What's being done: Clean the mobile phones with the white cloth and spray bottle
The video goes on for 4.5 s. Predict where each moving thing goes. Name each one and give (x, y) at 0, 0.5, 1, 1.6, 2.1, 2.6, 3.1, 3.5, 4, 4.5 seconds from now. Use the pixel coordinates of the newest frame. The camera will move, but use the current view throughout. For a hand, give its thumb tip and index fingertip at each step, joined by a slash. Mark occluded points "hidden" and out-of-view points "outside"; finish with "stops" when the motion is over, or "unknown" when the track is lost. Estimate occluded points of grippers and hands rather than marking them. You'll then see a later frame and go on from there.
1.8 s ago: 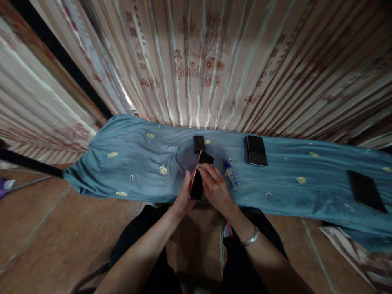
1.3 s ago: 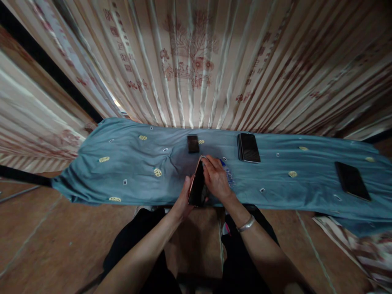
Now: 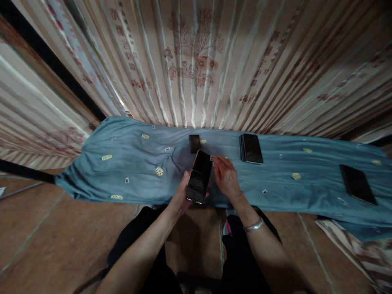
black smartphone with copper edge: (199, 177) (199, 174) (193, 169) (196, 170) (200, 171) (196, 171) (193, 170) (191, 168) (186, 165) (187, 164)
small white cloth: (212, 158) (211, 160) (203, 169) (201, 170) (196, 169) (201, 170) (202, 170) (200, 174) (194, 183) (190, 185)
left hand: (189, 170)/(200, 168) (188, 166)/(201, 167) (180, 163)/(194, 160) (185, 164)/(199, 161) (191, 167)/(201, 166) (186, 163)/(200, 164) (179, 162)/(196, 164) (177, 161)/(194, 162) (172, 160)/(190, 162) (176, 162)/(190, 162)
right hand: (216, 165)/(208, 158) (216, 167)/(209, 161) (208, 175)/(199, 169) (206, 178)/(197, 170) (200, 177)/(190, 170) (206, 177)/(196, 170) (208, 177)/(199, 171) (206, 181)/(196, 175) (201, 190)/(189, 184) (196, 194)/(185, 186)

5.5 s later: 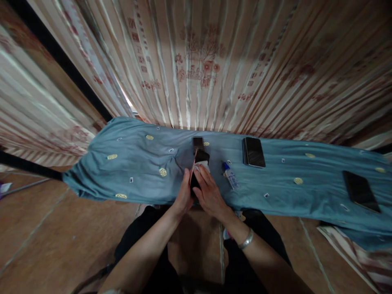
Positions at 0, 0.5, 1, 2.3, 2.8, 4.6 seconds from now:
black smartphone with copper edge: (198, 171) (202, 181) (201, 178) (188, 168) (191, 169) hidden
small white cloth: (202, 166) (210, 158) (210, 157) (198, 168) (199, 166) (207, 155)
left hand: (187, 169)/(202, 166) (197, 172)/(207, 170) (194, 171)/(204, 169) (176, 164)/(193, 161) (180, 165)/(193, 162) unknown
right hand: (194, 187)/(193, 169) (201, 175)/(204, 157) (206, 171)/(208, 155) (195, 185)/(195, 168) (191, 188)/(193, 168) (203, 171)/(205, 153)

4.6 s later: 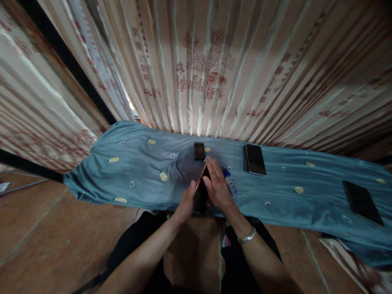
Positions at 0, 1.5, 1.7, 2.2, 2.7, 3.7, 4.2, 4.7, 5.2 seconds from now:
black smartphone with copper edge: hidden (195, 179) (192, 178) (189, 175) (184, 172) (193, 176) (195, 175) (198, 177) (195, 178)
small white cloth: (208, 161) (207, 166) (204, 169) (200, 178) (196, 190) (186, 193) (186, 191) (191, 182) (196, 184)
right hand: (204, 177)/(206, 159) (210, 174)/(205, 163) (207, 176)/(201, 166) (204, 178)/(197, 170) (200, 195)/(192, 180) (191, 198)/(181, 187) (192, 196)/(182, 185) (197, 190)/(188, 175) (202, 191)/(193, 178)

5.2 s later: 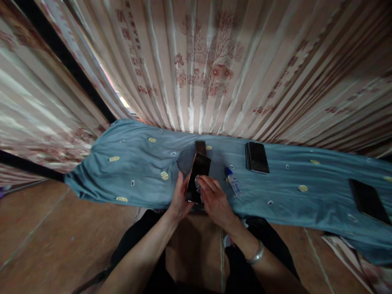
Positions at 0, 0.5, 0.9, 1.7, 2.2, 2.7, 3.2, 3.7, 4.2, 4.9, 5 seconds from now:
black smartphone with copper edge: (197, 177) (197, 177) (203, 182) (208, 191) (206, 193) (207, 194) (206, 190) (203, 183) (192, 173) (186, 172) (188, 171)
small white cloth: (198, 183) (204, 181) (213, 172) (215, 169) (211, 169) (209, 173) (218, 174) (215, 176) (200, 189) (202, 189) (198, 194)
left hand: (184, 169)/(202, 172) (185, 169)/(200, 170) (196, 174)/(206, 174) (203, 180)/(214, 185) (203, 179)/(213, 180) (204, 179)/(211, 181) (198, 182)/(210, 182) (195, 179)/(205, 175) (184, 170)/(194, 167) (172, 167)/(187, 162) (175, 167)/(190, 162)
right hand: (204, 190)/(195, 177) (209, 189)/(201, 176) (217, 180)/(210, 168) (219, 176)/(213, 162) (214, 181)/(204, 171) (212, 183)/(204, 173) (220, 171)/(214, 166) (214, 172)/(210, 175) (197, 185)/(198, 193) (204, 191)/(197, 181) (202, 195)/(194, 183)

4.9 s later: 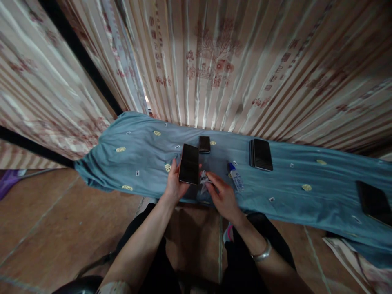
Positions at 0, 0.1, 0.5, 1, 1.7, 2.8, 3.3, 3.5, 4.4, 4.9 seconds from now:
black smartphone with copper edge: (189, 164) (191, 164) (197, 165) (197, 164) (204, 167) hidden (207, 187) (208, 187) (200, 178) (197, 173)
small white cloth: (204, 180) (201, 186) (194, 180) (190, 182) (199, 175) (194, 178) (208, 163) (212, 163) (215, 166) (206, 170)
left hand: (176, 159)/(190, 155) (179, 159)/(193, 155) (185, 161)/(199, 157) (183, 161)/(199, 156) (192, 169)/(204, 162) unknown
right hand: (207, 183)/(200, 174) (204, 187)/(197, 175) (199, 188)/(190, 175) (195, 188)/(186, 174) (201, 178)/(198, 161) (197, 181)/(190, 169) (211, 165)/(206, 155) (214, 161)/(208, 156) (214, 160)/(210, 165) (206, 166)/(203, 175)

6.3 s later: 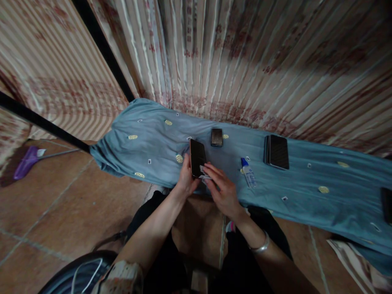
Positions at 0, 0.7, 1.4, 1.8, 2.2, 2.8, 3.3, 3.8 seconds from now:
black smartphone with copper edge: (198, 158) (196, 156) (200, 157) (210, 167) (214, 170) (214, 173) (211, 170) (208, 166)
small white cloth: (205, 174) (203, 172) (218, 167) (202, 161) (217, 153) (234, 157) (229, 167) (222, 175)
left hand: (187, 155)/(203, 152) (188, 154)/(204, 151) (193, 156)/(198, 150) (207, 169)/(212, 167) (214, 173)/(216, 164) (208, 168)/(213, 161) (200, 163)/(213, 164) (198, 162)/(206, 158)
right hand: (207, 179)/(201, 168) (206, 179)/(201, 165) (222, 165)/(222, 156) (209, 172)/(198, 159) (221, 160)/(213, 150) (236, 155)/(232, 152) (228, 155)/(223, 159) (221, 158)/(213, 163)

